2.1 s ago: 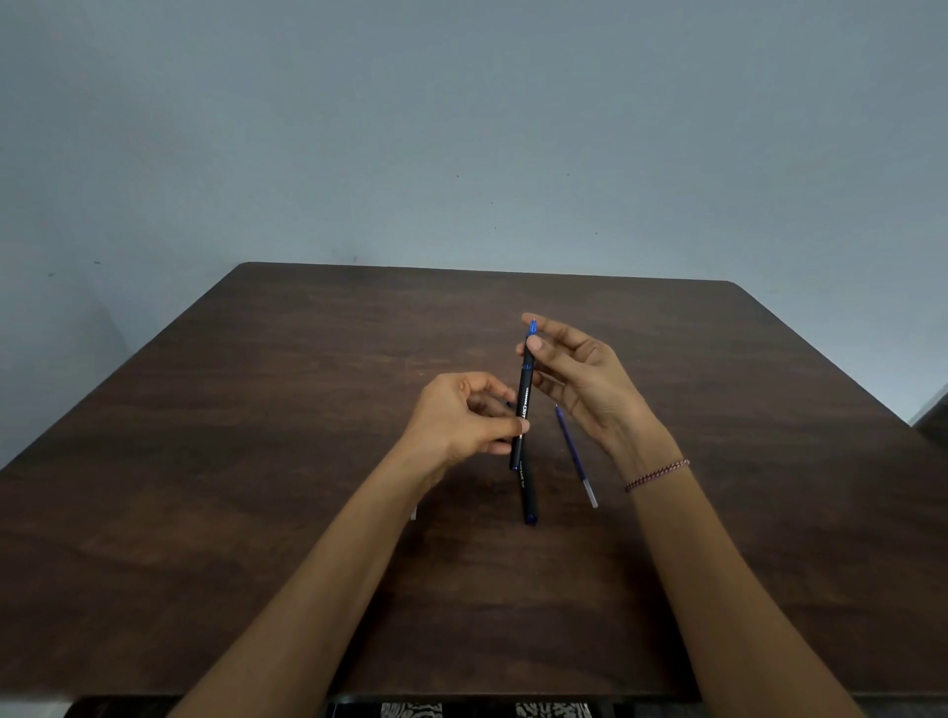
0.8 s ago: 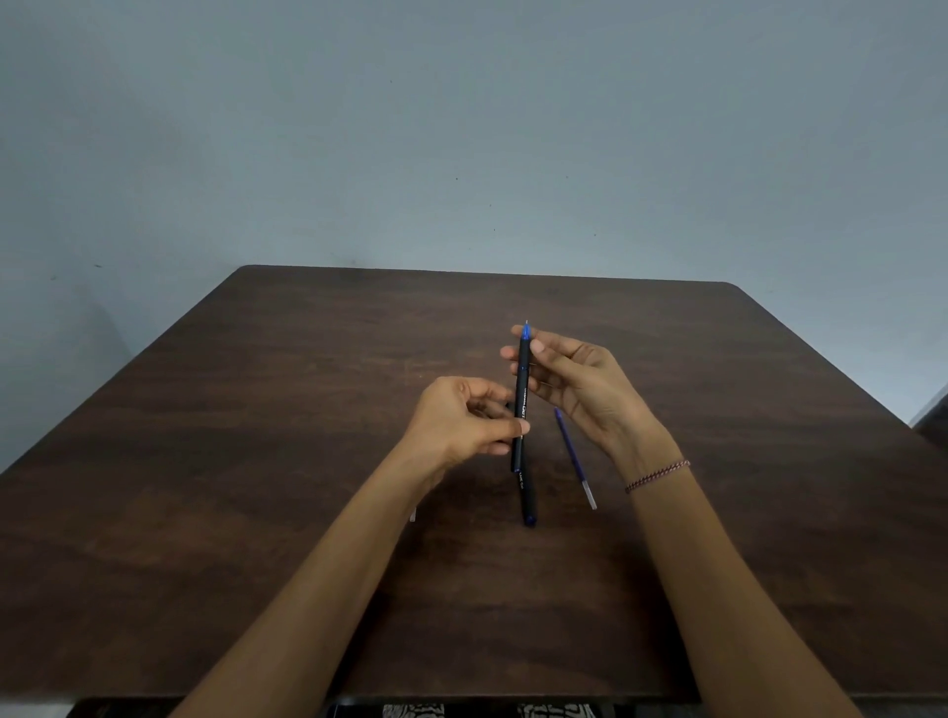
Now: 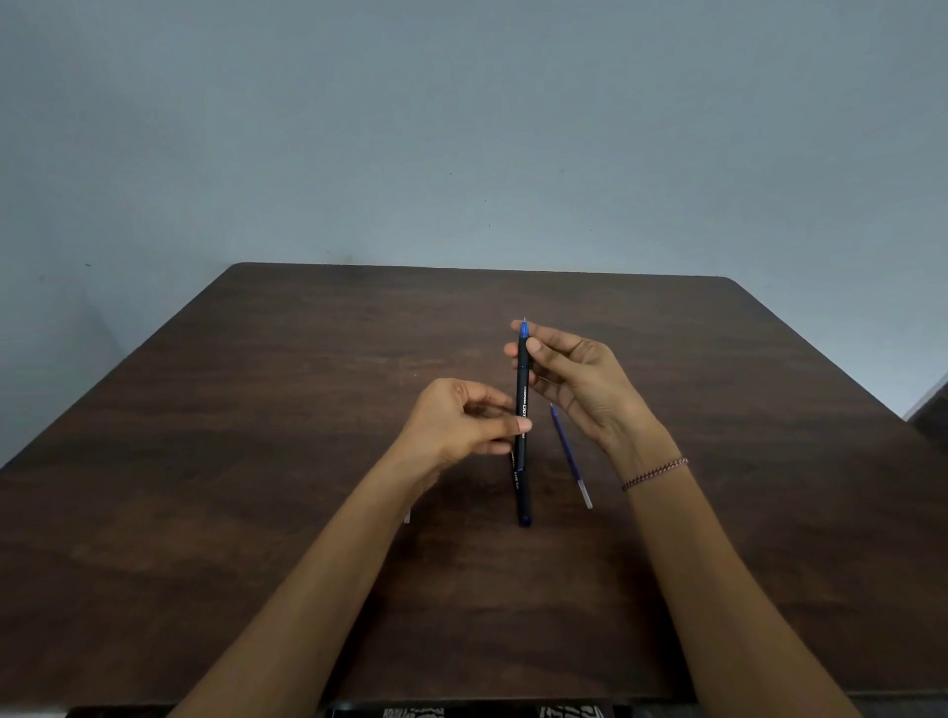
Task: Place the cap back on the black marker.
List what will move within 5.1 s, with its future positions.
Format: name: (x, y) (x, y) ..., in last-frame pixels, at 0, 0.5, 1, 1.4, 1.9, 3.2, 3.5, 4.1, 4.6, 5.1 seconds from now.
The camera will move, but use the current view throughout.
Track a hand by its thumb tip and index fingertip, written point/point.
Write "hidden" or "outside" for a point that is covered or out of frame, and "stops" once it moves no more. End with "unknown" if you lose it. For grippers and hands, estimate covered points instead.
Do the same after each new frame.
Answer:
black marker with blue tip: (521, 395) (519, 401) (520, 405) (493, 395) (467, 382) (521, 425) (516, 419) (503, 401) (506, 407) (503, 398)
black marker cap: hidden hidden hidden (499, 431) (493, 408) (551, 335) (531, 347) (506, 345) (510, 351) (505, 343)
left hand: (528, 425)/(520, 409) (525, 423)/(520, 413) (526, 424)/(518, 412) (499, 412)/(490, 402) (477, 393)/(467, 386) (527, 445)/(519, 430) (525, 440)/(518, 428) (509, 416)/(506, 403) (512, 421)/(508, 413) (512, 413)/(498, 404)
right hand: (525, 344)/(511, 326) (520, 347)/(506, 338) (519, 350)/(515, 352) (521, 340)/(508, 334) (474, 406)/(476, 379) (556, 329)/(562, 312) (533, 341)/(535, 321) (491, 398)/(503, 319) (499, 397)/(506, 328) (494, 385)/(506, 318)

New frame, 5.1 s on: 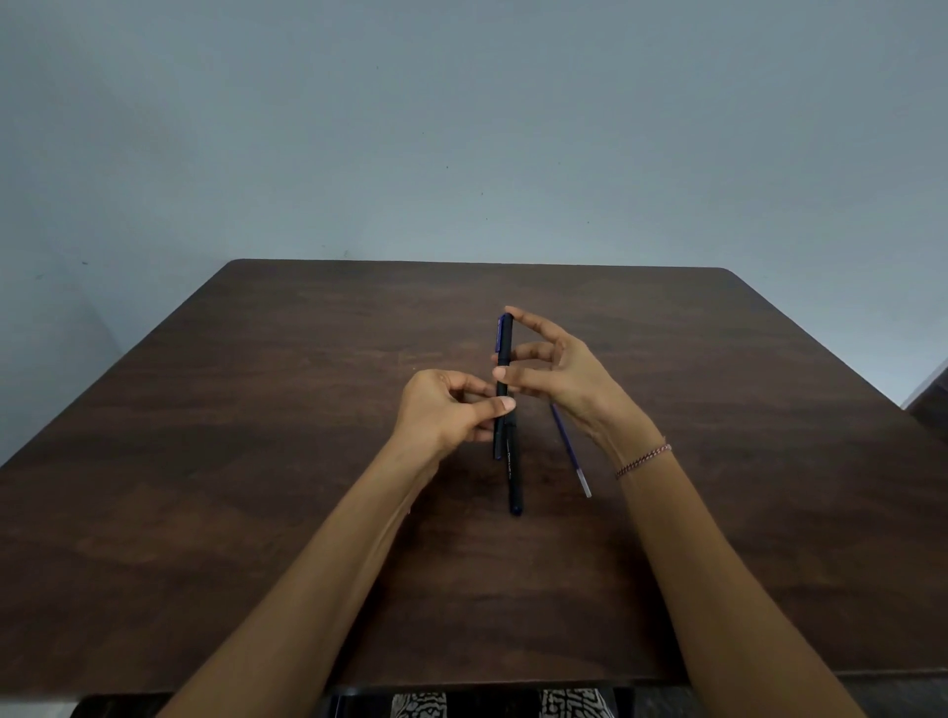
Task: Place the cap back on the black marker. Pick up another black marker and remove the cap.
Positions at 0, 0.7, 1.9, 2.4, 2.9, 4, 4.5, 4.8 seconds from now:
black marker with blue tip: (502, 388) (588, 397) (675, 447) (666, 448) stops
black marker cap: (504, 335) (578, 346) (657, 404) (646, 405) stops
black marker body: (512, 465) (512, 465) (512, 465) (512, 465) (512, 465) (487, 425) (494, 437) (500, 436)
black marker cap: (507, 407) (507, 407) (507, 407) (507, 407) (506, 408) (496, 349) (499, 346) (508, 329)
left hand: (511, 404)/(497, 395) (519, 389)/(507, 387) (500, 387)/(495, 379) (495, 386)/(489, 375) (495, 401)/(496, 395) (499, 382)/(522, 400) (501, 386)/(512, 402) (505, 385)/(516, 394)
right hand: (492, 376)/(504, 310) (570, 372)/(578, 349) (653, 426)/(668, 410) (603, 375)/(622, 357) (492, 398)/(510, 380) (505, 348)/(484, 348) (499, 348)/(484, 364) (509, 334)/(485, 345)

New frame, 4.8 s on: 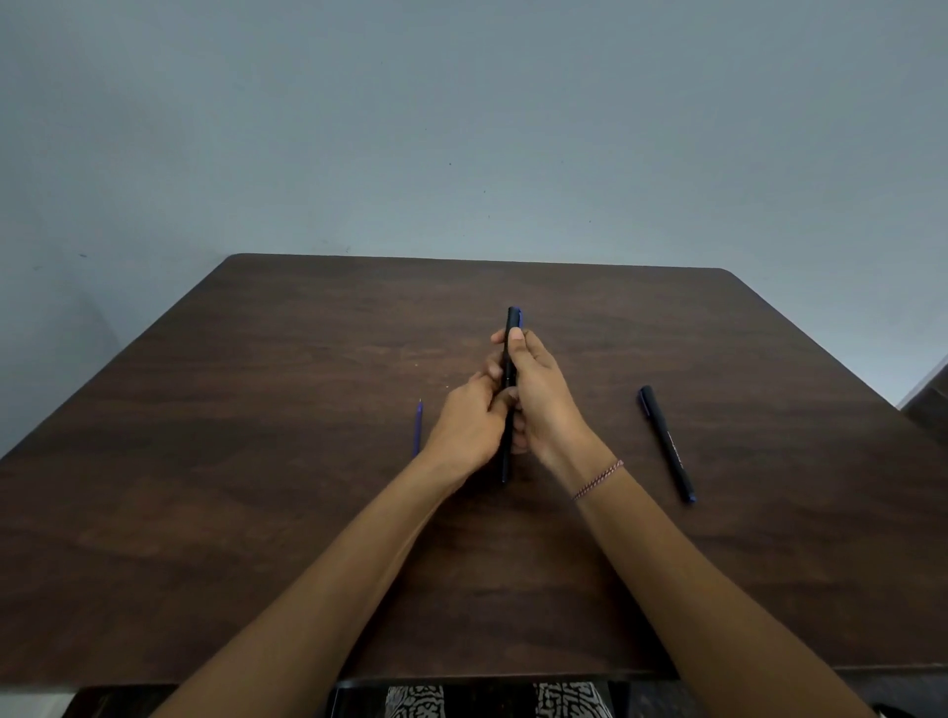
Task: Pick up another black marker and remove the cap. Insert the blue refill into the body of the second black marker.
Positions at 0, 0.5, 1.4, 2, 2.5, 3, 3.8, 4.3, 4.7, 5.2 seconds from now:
black marker body: (508, 431) (487, 420) (481, 424) (497, 438) (496, 433) (494, 433) (498, 435) (497, 437) (499, 436) (501, 449)
black marker cap: (514, 326) (528, 339) (498, 420) stops
blue and black marker tip section: hidden (482, 353) (484, 364) (505, 371) (502, 365) (501, 365) (507, 364) (506, 362) (508, 360) (525, 342)
left hand: (508, 382)/(519, 391) (492, 374)/(504, 394) (497, 386)/(482, 382) (517, 400)/(499, 397) (512, 394)/(494, 392) (510, 393)/(494, 388) (514, 393)/(500, 388) (514, 393)/(502, 389) (514, 394)/(505, 378) (522, 400)/(513, 389)
right hand: (513, 331)/(488, 342) (531, 333)/(532, 322) (509, 371)/(511, 363) (492, 354)/(499, 377) (488, 364)/(496, 350) (494, 364)/(500, 345) (490, 356)/(503, 337) (492, 355)/(502, 326) (500, 350)/(508, 326) (524, 332)/(533, 309)

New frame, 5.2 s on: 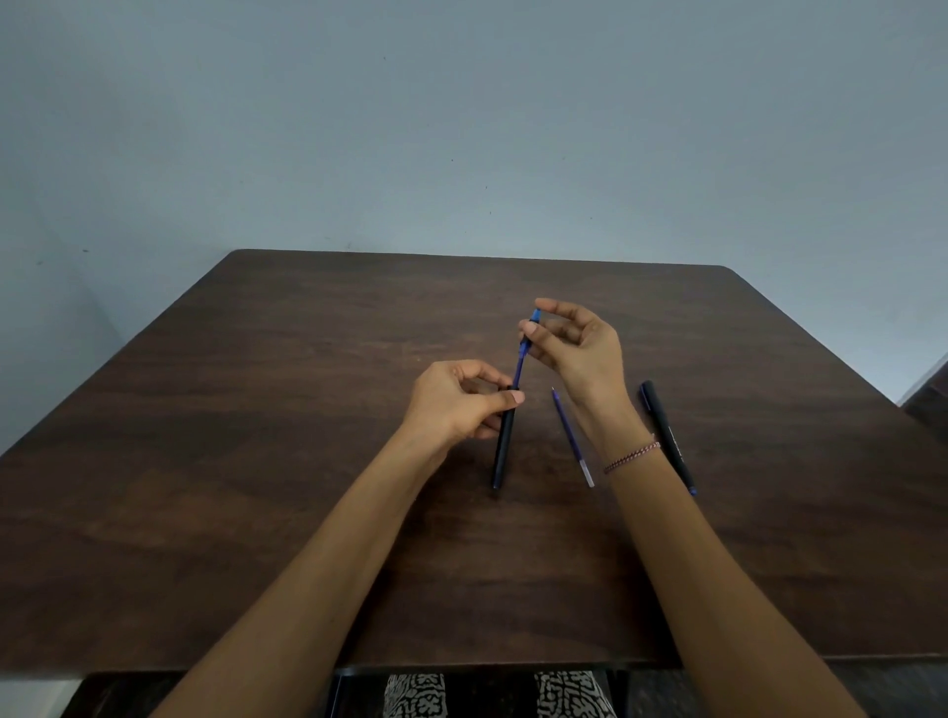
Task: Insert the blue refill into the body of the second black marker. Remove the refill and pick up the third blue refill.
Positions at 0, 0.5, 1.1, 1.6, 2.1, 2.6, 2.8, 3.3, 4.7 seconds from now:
black marker body: (504, 441) (487, 422) (475, 414) (479, 417) (485, 412) (487, 421) (488, 423) (492, 455) (519, 411)
blue and black marker tip section: (529, 333) (529, 345) (482, 378) (481, 403) stops
blue ink refill: (518, 372) (489, 353) (477, 347) (482, 351) (482, 348) (480, 340) (482, 347) (441, 355) (411, 452)
left hand: (524, 393)/(515, 383) (499, 379)/(491, 372) (486, 372)/(477, 364) (493, 375)/(482, 366) (497, 369)/(484, 365) (482, 349)/(480, 363) (488, 357)/(482, 362) (431, 330)/(426, 333) (433, 403)/(408, 412)
right hand: (526, 326)/(535, 303) (528, 337)/(539, 321) (482, 381)/(485, 355) (492, 372)/(489, 355) (490, 365)/(497, 379) (480, 415)/(481, 396) (481, 416)/(482, 399) (482, 443)/(478, 426) (521, 402)/(509, 385)

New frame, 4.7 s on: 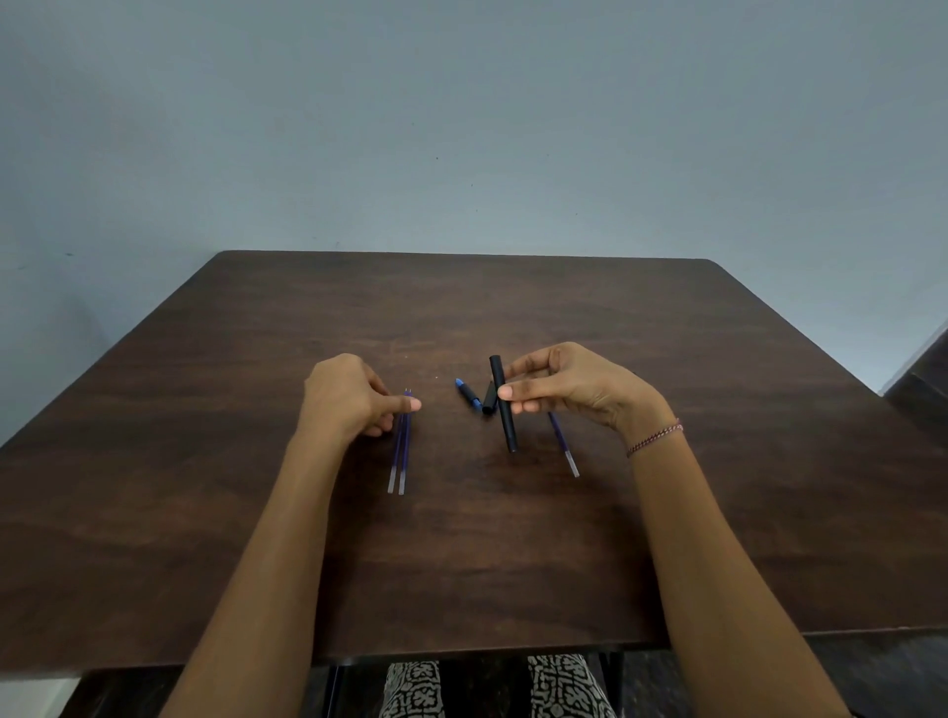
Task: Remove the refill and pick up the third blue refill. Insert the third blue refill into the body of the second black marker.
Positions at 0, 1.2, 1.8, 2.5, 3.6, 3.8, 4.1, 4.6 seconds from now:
black marker body: (504, 404) (490, 390) (493, 400) (510, 422) (523, 442) stops
blue ink refill: (397, 447) (395, 411) stops
blue ink refill: (561, 440) (561, 440) (555, 433) (541, 372) (553, 336) stops
left hand: (420, 399)/(395, 409) (502, 404)/(491, 387) (504, 414)/(484, 390) (517, 439)/(499, 410) (525, 458)/(513, 425) stops
right hand: (505, 395)/(494, 380) (498, 381)/(497, 361) (533, 398)/(545, 389) (542, 334)/(554, 330) (574, 302)/(591, 306) stops

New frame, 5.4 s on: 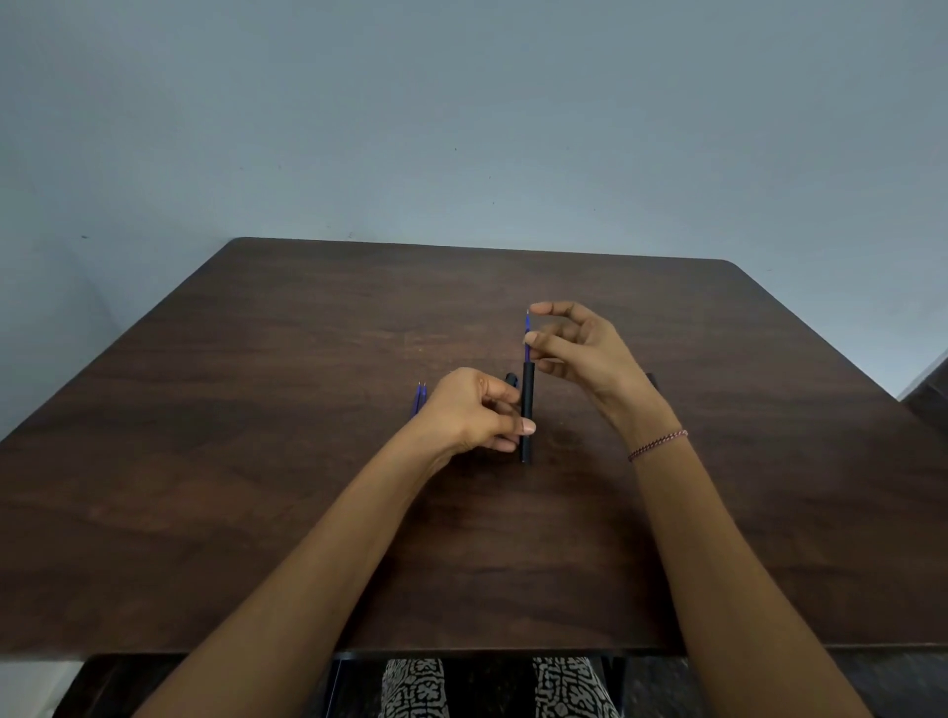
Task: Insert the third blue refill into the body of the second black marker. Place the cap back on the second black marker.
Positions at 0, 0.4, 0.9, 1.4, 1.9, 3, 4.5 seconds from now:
black marker body: (526, 412) (519, 401) (478, 367) (481, 371) (495, 377) (522, 411) (520, 408)
blue and black marker tip section: (479, 379) (479, 379) (479, 379) (502, 354) (525, 328) (563, 282) (544, 291)
blue ink refill: (529, 343) (522, 331) (477, 300) (481, 302) (497, 309) (538, 343) (534, 342)
left hand: (530, 432)/(517, 400) (523, 420)/(507, 388) (482, 383)/(469, 356) (484, 385)/(470, 355) (500, 397)/(487, 364) (522, 428)/(518, 395) (520, 424)/(519, 393)
right hand: (524, 337)/(530, 310) (517, 330)/(513, 299) (514, 341)/(507, 337) (483, 389)/(485, 374) (519, 330)/(523, 311) (565, 289)/(570, 269) (547, 295)/(550, 273)

